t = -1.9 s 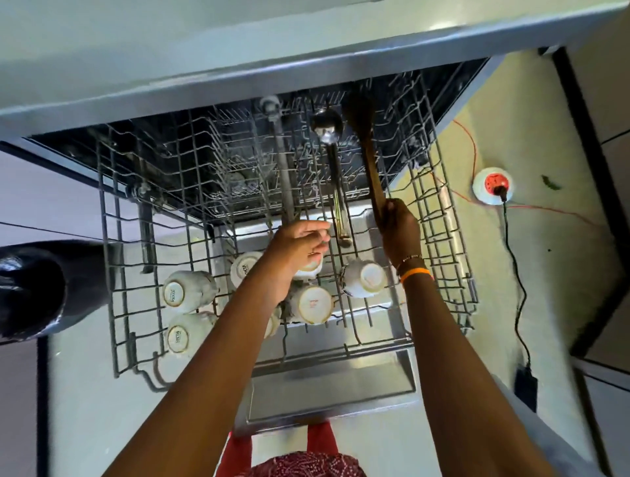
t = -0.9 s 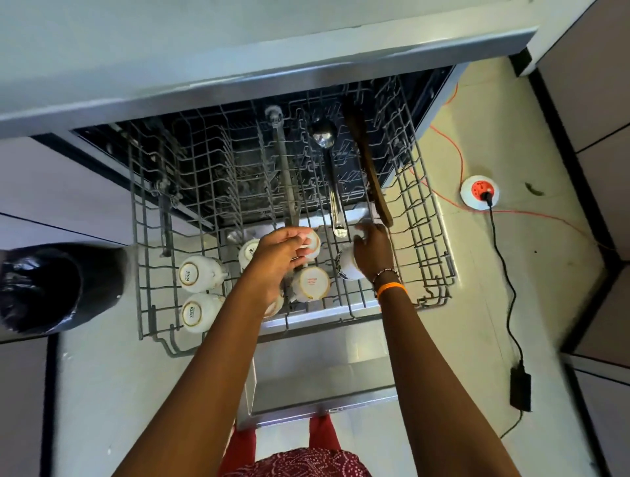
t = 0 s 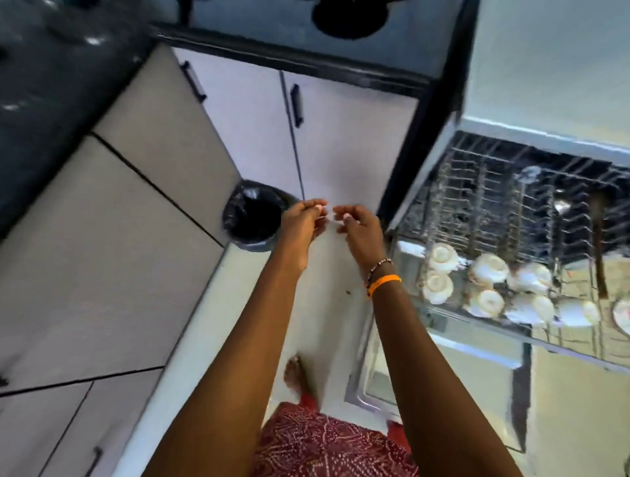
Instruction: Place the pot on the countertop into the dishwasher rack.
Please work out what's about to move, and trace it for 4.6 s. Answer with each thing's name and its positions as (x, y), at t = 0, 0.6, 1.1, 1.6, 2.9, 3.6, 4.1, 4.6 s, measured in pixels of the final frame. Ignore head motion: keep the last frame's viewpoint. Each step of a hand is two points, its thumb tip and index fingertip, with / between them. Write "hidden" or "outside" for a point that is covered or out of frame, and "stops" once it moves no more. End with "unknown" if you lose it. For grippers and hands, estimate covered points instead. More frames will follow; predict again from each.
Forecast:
blue saucepan: hidden outside outside outside outside outside (298, 12) (455, 199)
black pot: hidden outside outside outside outside outside (366, 98) (516, 289)
left hand: (319, 210)/(329, 203) (149, 102)/(170, 101) outside outside outside outside (257, 103)/(244, 96) (396, 250)/(387, 233)
right hand: (348, 219)/(335, 214) (189, 100)/(177, 99) outside outside outside outside (385, 123)/(386, 110) (555, 312)/(530, 298)

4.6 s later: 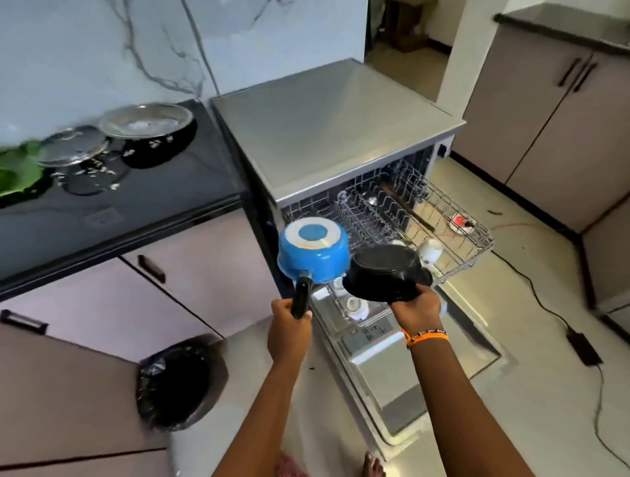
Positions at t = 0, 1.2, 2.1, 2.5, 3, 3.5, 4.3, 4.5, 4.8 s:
blue saucepan: (313, 250) (329, 211) (326, 220) (337, 214) stops
black pot: (387, 272) (382, 213) (374, 211) (374, 204) (376, 206) (392, 205) stops
upper dishwasher rack: (389, 236) (389, 236) (389, 236) (389, 236) (389, 236) (389, 236) (389, 236) (375, 240) (371, 235)
left hand: (308, 311)/(293, 305) (338, 248)/(330, 248) (331, 259)/(320, 259) (346, 228)/(348, 227) (355, 240)/(352, 233) (358, 237)/(345, 229) (414, 277)/(400, 274) (418, 306)/(404, 289) (401, 302)/(400, 276)
right hand: (409, 270)/(398, 270) (396, 236)/(392, 227) (397, 231)/(392, 224) (397, 221)/(394, 213) (395, 229)/(388, 220) (407, 229)/(403, 222) (423, 284)/(414, 276) (427, 294)/(412, 280) (418, 282)/(404, 270)

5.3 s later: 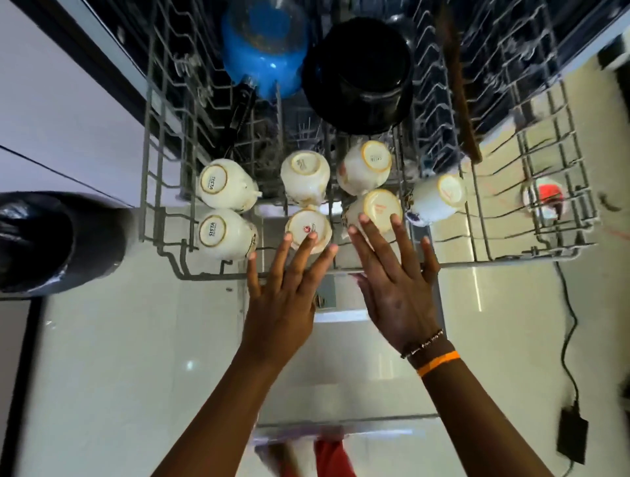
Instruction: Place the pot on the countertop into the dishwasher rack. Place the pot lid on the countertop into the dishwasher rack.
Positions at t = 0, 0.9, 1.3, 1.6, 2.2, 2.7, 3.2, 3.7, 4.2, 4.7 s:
upper dishwasher rack: (359, 123) (354, 32) (361, 23) (365, 23) (353, 8) (282, 50) stops
lower dishwasher rack: hidden (338, 139) (338, 139) (338, 139) (338, 139) (338, 139) (334, 146) (343, 192) (343, 280) outside
left hand: (303, 285)/(326, 241) (298, 159)/(321, 74) (303, 155)/(322, 63) (310, 149)/(318, 64) (310, 155)/(305, 47) (321, 187)/(310, 130) (311, 213)/(293, 176) (326, 274)/(327, 246) (331, 372)/(337, 360) (102, 451)/(123, 421)
right hand: (363, 266)/(359, 223) (355, 114)/(356, 64) (365, 104)/(360, 46) (354, 102)/(357, 56) (355, 89)/(344, 27) (360, 169)/(341, 138) (349, 182)/(342, 152) (347, 257)/(353, 258) (349, 359)/(353, 362) (147, 423)/(115, 463)

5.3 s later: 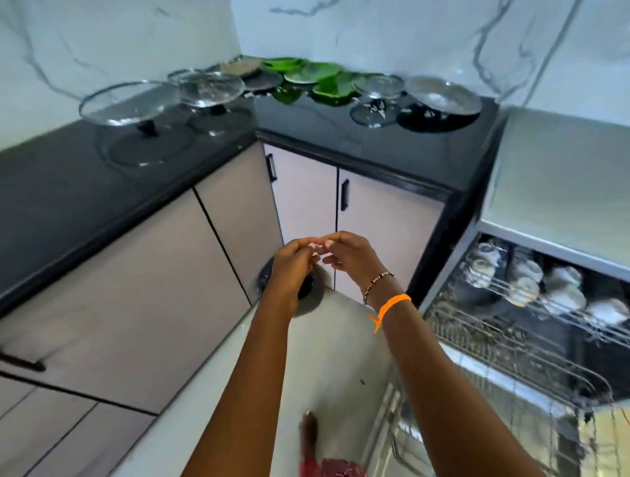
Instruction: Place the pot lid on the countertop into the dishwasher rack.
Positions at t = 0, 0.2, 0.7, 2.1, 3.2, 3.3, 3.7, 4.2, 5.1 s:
large glass lid: (130, 102) (130, 102) (130, 102) (142, 105) (279, 353) (289, 371) (390, 418) (494, 421) (474, 420)
medium glass lid: (211, 89) (211, 89) (211, 89) (235, 94) (380, 429) (402, 466) outside outside (517, 449)
left hand: (311, 247)/(324, 241) (293, 194)/(304, 190) (226, 125)/(236, 122) (140, 137)/(143, 132) (269, 302)/(269, 316) (284, 321)/(282, 331) (378, 388)/(381, 384) (472, 399)/(471, 391) (461, 407)/(461, 387)
right hand: (330, 247)/(320, 247) (310, 193)/(298, 193) (255, 118)/(247, 121) (251, 121)/(248, 116) (401, 474)/(405, 466) outside outside outside (535, 474)/(544, 457)

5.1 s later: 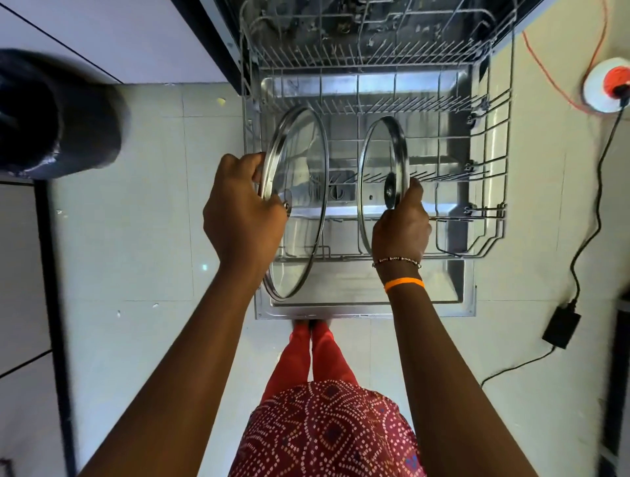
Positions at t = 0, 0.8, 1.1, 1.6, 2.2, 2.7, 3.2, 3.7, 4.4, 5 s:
large glass lid: (293, 202) (297, 195) (265, 158) (456, 115) (472, 171) (417, 170) (418, 171) (424, 179) stops
medium glass lid: (383, 187) (366, 195) (366, 216) (376, 200) (370, 191) (370, 190) (370, 195) stops
left hand: (268, 194)/(261, 157) (256, 177)/(256, 151) (275, 138)/(317, 114) (383, 209)/(391, 182) (389, 245)/(382, 212) (390, 240)/(383, 206) (379, 229)/(380, 213) (337, 217)/(349, 200) unknown
right hand: (404, 210)/(416, 178) (360, 196)/(405, 154) (365, 161)/(337, 131) (521, 182)/(518, 152) (520, 199)/(502, 206) (451, 209)/(457, 177) (428, 228)/(446, 209) (417, 217)/(415, 193) unknown

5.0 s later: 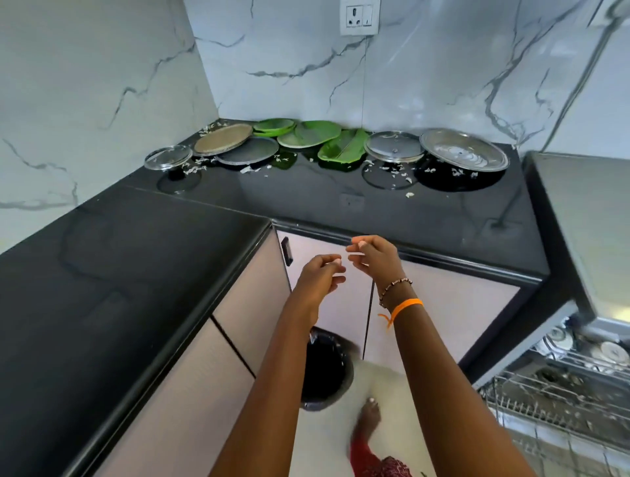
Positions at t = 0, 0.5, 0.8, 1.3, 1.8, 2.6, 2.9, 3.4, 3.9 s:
small glass lid: (395, 146) (395, 146) (393, 149) (392, 150) (381, 155) (513, 402) outside outside outside
steel lid: (464, 149) (464, 149) (463, 153) (474, 138) (490, 142) outside outside outside outside
left hand: (334, 258)/(341, 256) (377, 161)/(379, 162) (388, 149)/(392, 159) (390, 155)/(387, 151) (361, 145)/(365, 145) (518, 378)/(505, 385) outside outside outside
right hand: (364, 247)/(352, 244) (426, 160)/(418, 161) (452, 151)/(446, 159) (458, 156)/(466, 149) (465, 182)/(476, 174) outside outside outside outside

